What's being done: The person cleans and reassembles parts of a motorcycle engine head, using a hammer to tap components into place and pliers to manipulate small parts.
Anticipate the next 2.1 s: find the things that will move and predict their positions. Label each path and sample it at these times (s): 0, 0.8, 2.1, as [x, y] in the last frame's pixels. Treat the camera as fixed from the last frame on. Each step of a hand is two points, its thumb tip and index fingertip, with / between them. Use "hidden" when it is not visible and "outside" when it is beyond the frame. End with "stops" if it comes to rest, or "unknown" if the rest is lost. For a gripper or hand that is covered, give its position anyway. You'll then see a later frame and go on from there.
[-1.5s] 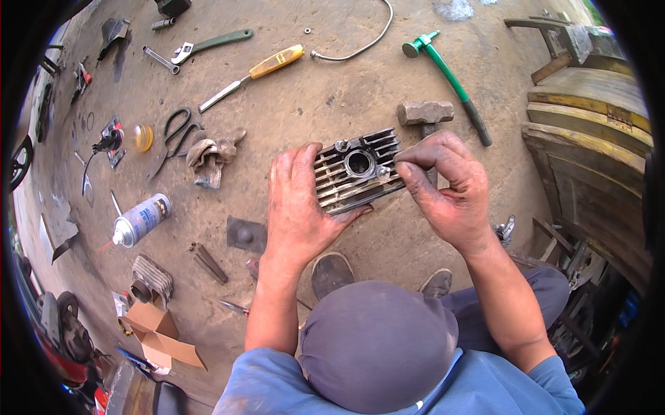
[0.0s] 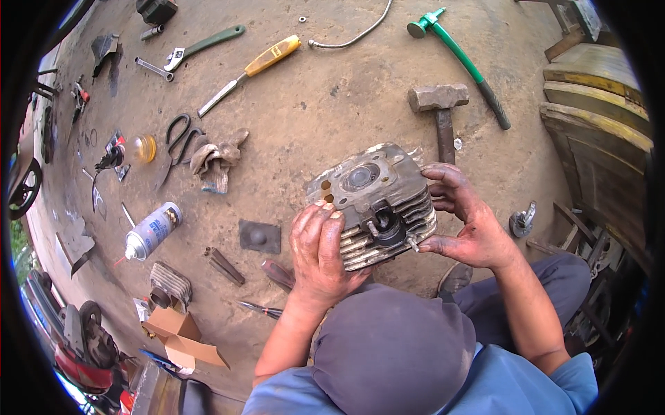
left hand: [377, 249]/[343, 214] [374, 258]/[348, 234] [376, 254]/[345, 225]
right hand: [421, 255]/[426, 171] [423, 202]/[387, 171] [420, 152]/[393, 140]

